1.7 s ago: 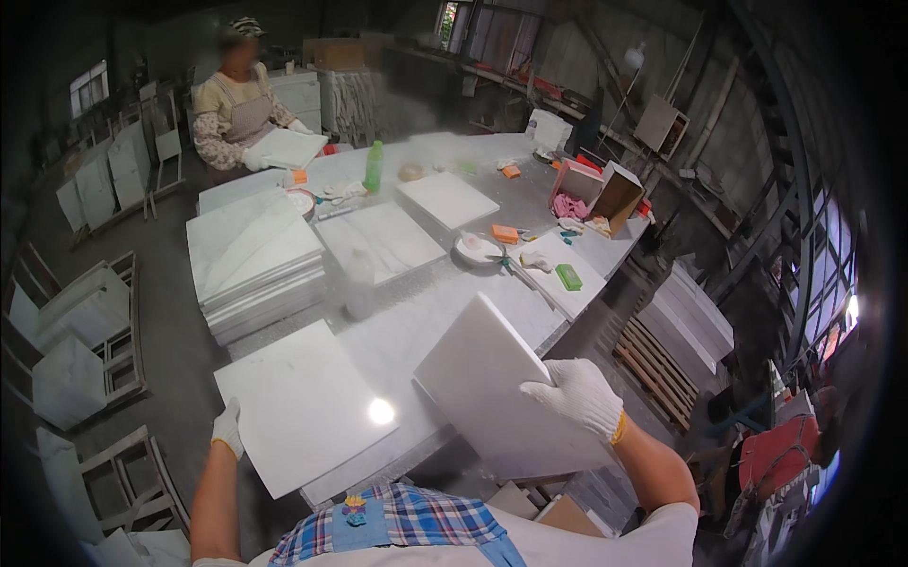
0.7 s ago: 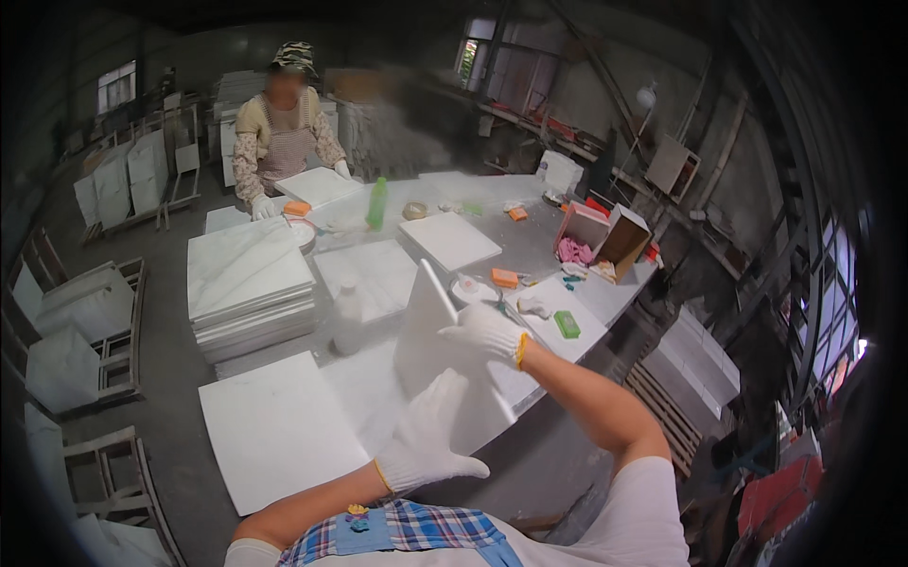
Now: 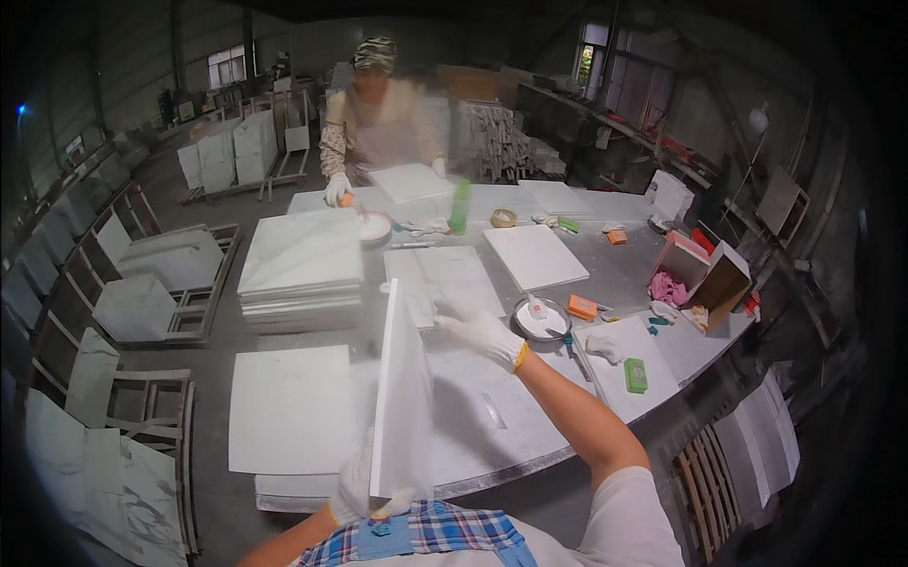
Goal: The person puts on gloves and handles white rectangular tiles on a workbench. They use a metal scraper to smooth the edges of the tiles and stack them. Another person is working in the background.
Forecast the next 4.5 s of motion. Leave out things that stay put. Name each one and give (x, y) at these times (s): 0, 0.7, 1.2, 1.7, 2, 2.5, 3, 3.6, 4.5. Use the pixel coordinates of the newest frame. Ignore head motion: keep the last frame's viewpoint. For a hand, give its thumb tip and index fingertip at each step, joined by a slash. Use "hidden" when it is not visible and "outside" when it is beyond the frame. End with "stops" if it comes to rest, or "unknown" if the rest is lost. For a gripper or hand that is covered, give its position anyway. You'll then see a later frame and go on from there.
white square marble tile: (402, 394) (384, 407) (442, 431) (461, 451) (472, 441) (495, 426) (506, 411) (506, 413) (498, 412)
left hand: (409, 485)/(389, 431) (351, 480)/(348, 475) (329, 462)/(330, 452) (359, 474)/(359, 464) (366, 452)/(354, 444) (522, 361)/(504, 346) (526, 361)/(512, 362) (523, 363)/(512, 369) (527, 362)/(515, 359)
right hand: (437, 318)/(437, 304) (404, 318)/(395, 326) (501, 370)/(495, 380) (519, 394)/(512, 401) (526, 394)/(519, 398) (525, 396)/(523, 407) (559, 340)/(562, 343) (564, 330)/(561, 330) (570, 326)/(563, 330)

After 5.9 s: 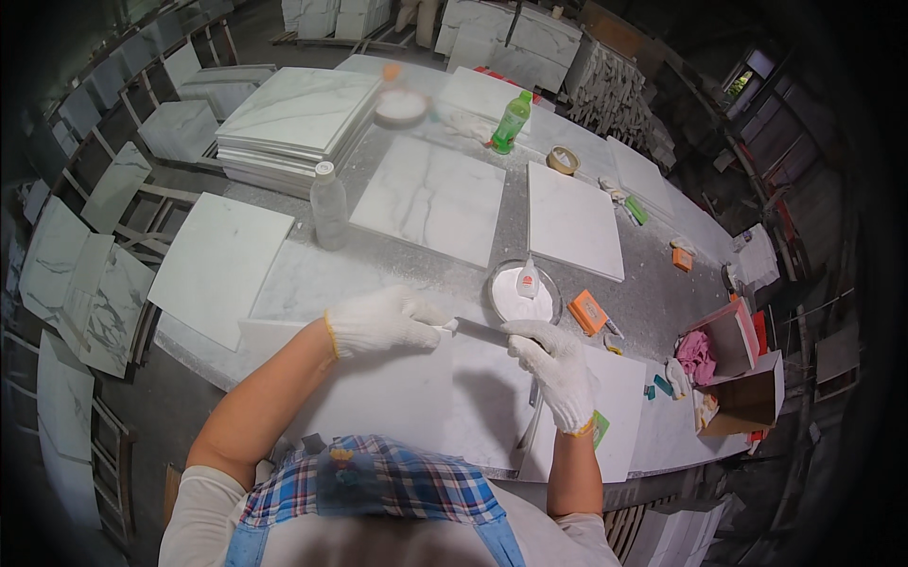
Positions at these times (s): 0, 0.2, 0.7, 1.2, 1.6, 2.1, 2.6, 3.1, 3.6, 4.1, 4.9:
flat metal scraper blade: (482, 332) (481, 331) (480, 330) (480, 332) (480, 332) (482, 330) (504, 324) (479, 337) (468, 341) (467, 335) (459, 337)
left hand: (441, 344)/(444, 331) (439, 345)/(442, 333) (438, 337)/(436, 340) (437, 342)/(441, 335) (440, 348)/(441, 336) (440, 352)/(446, 336) (439, 354)/(452, 334) (434, 358)/(449, 337) (433, 359)/(446, 343) (427, 360)/(442, 343) (426, 363)/(445, 339)
right hand: (517, 342)/(506, 332) (516, 341)/(507, 330) (515, 340)/(510, 329) (515, 343)/(511, 329) (515, 343)/(512, 329) (520, 329)/(507, 327) (527, 335)/(518, 327) (514, 346)/(508, 327) (505, 359)/(499, 341) (506, 355)/(500, 336) (495, 358)/(490, 339)

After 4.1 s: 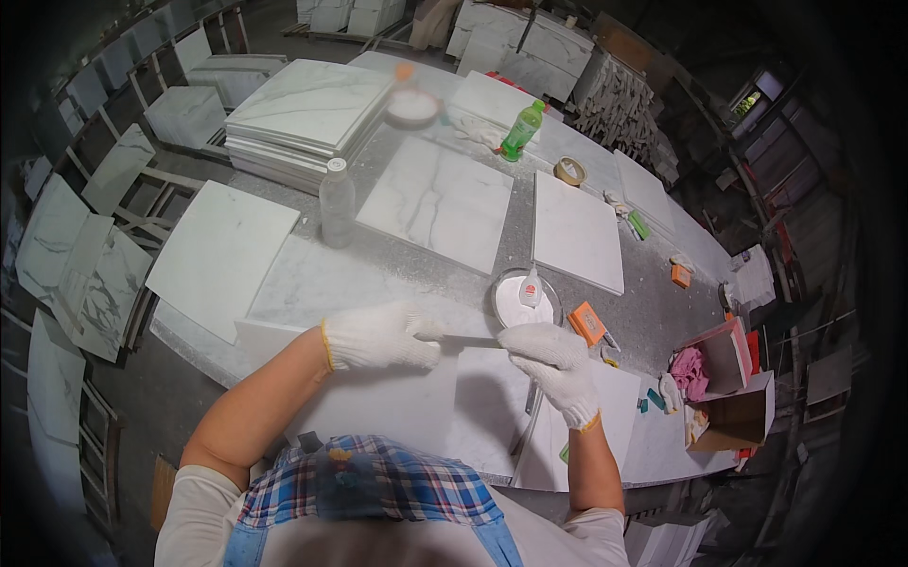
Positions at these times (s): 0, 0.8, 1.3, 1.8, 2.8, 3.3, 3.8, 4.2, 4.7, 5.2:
flat metal scraper blade: (472, 342) (464, 344) (461, 348) (467, 346) (544, 328) (539, 328) (532, 328) stops
small glue bottle with red label: (531, 289) (531, 289) (531, 289) (531, 289) (531, 289) (532, 286) (528, 299) (517, 346) (509, 354) (509, 355)
right hand: (509, 363)/(505, 344) (498, 366)/(494, 347) (494, 370)/(487, 349) (507, 361)/(498, 343) (545, 319)/(553, 313) (524, 285)/(534, 289) (525, 309)/(525, 304) (519, 357)/(510, 342) (509, 367)/(504, 351) (505, 366)/(503, 353)

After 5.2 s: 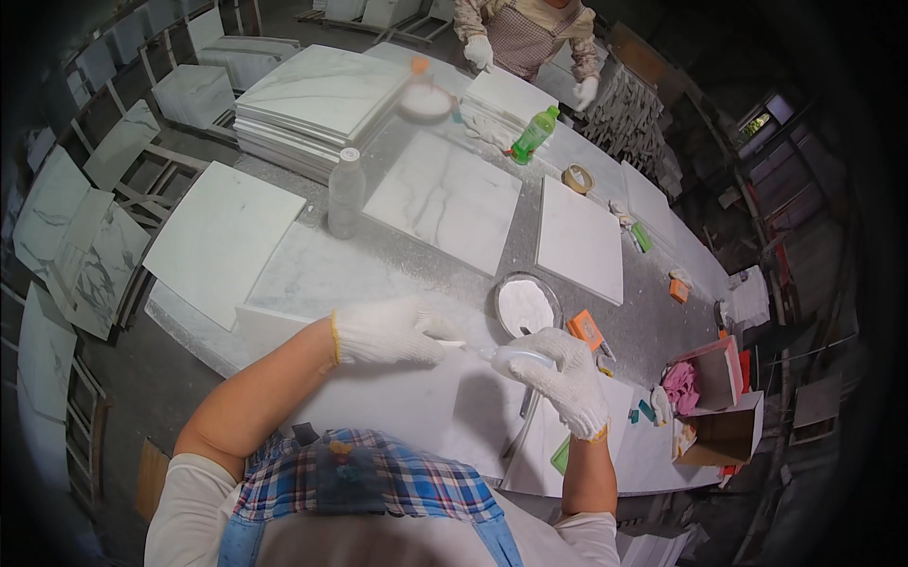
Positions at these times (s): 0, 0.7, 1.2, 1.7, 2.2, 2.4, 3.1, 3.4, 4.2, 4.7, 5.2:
flat metal scraper blade: (526, 332) (526, 332) (526, 332) (526, 332) (526, 332) (526, 332) (526, 332) (539, 333) (523, 311) (512, 306) (527, 316)
small glue bottle with red label: (516, 360) (516, 360) (520, 361) (541, 306) (528, 288) stops
left hand: (445, 358)/(461, 343) (443, 361)/(461, 343) (435, 362)/(463, 321) (426, 364)/(427, 339) (437, 349)/(415, 339) (436, 346)/(421, 335) (437, 350)/(411, 341) (435, 347)/(408, 340) (438, 365)/(413, 344) (445, 362)/(413, 348) (442, 357)/(409, 344)
right hand: (510, 371)/(507, 357) (507, 371)/(507, 356) (513, 369)/(510, 356) (541, 311)/(536, 305) (529, 287)/(531, 281) (529, 287)/(537, 275) (531, 334)/(546, 339) (531, 338)/(537, 339) (540, 331)/(534, 338) (519, 328)/(512, 318) (539, 326)/(537, 316)

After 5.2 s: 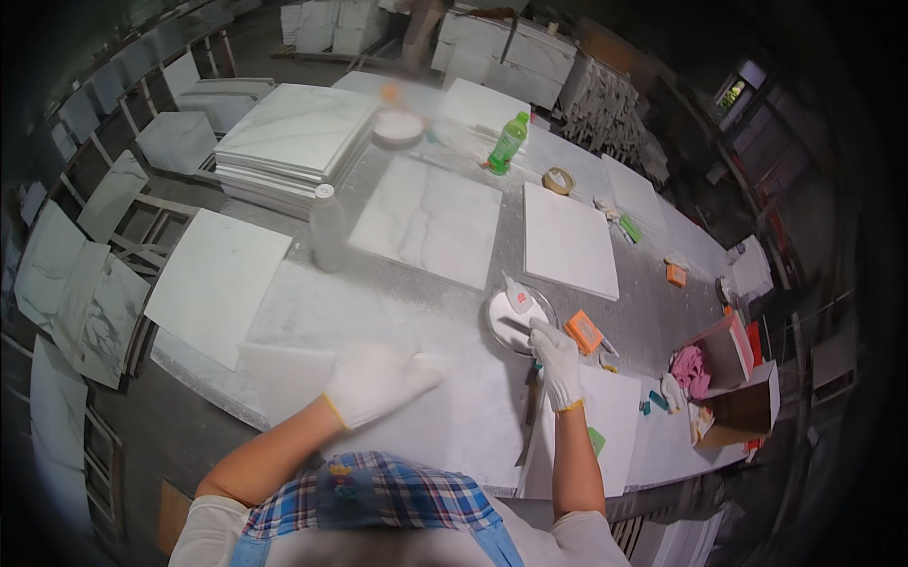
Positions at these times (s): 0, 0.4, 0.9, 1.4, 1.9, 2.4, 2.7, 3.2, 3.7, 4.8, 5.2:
flat metal scraper blade: (516, 326) (526, 334) (522, 335) (504, 355) (481, 358) (524, 339) (553, 346) (479, 348) (441, 361) stops
left hand: (436, 376)/(403, 367) (434, 377)/(401, 364) (431, 372)/(399, 363) (436, 374)/(406, 360) (437, 371)/(405, 360) (436, 372)/(404, 361) (437, 371)/(406, 361) (435, 378)/(404, 367) (438, 385)/(412, 361) (427, 356)/(418, 353) (422, 355)/(412, 357)
right hand: (535, 333)/(532, 323) (541, 339)/(535, 351) (533, 339)/(528, 345) (519, 349)/(510, 350) (510, 360)/(497, 360) (544, 348)/(534, 348) (566, 353)/(566, 352) (508, 363)/(504, 356) (498, 380)/(491, 371) (494, 379)/(476, 367) (493, 377)/(475, 368)

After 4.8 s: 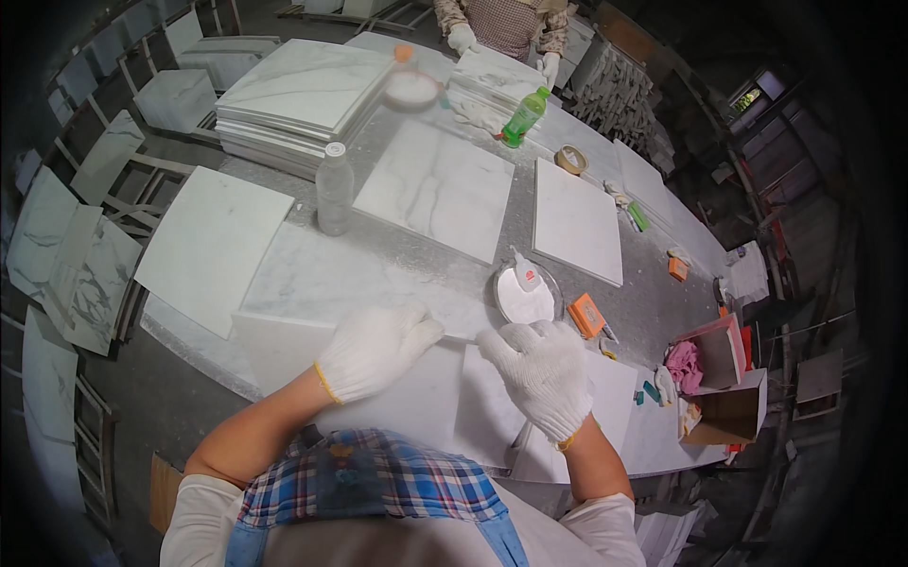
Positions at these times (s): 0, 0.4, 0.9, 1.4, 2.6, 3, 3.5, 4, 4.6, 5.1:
flat metal scraper blade: (460, 339) (458, 339) (457, 339) (438, 332) (434, 349) (442, 350) (455, 325) (460, 353) stops
left hand: (440, 332)/(427, 328) (433, 330)/(421, 331) (434, 331)/(418, 332) (425, 368)/(419, 300) (422, 367)/(429, 307) (427, 368)/(429, 313) (417, 364)/(424, 309) (425, 343)/(423, 310) (427, 344)/(424, 316) (428, 344)/(425, 318)
right hand: (506, 360)/(490, 346) (504, 358)/(489, 347) (500, 356)/(489, 344) (472, 328)/(466, 325) (461, 338)/(444, 333) (471, 336)/(454, 332) (489, 331)/(480, 308) (504, 374)/(493, 359) stops

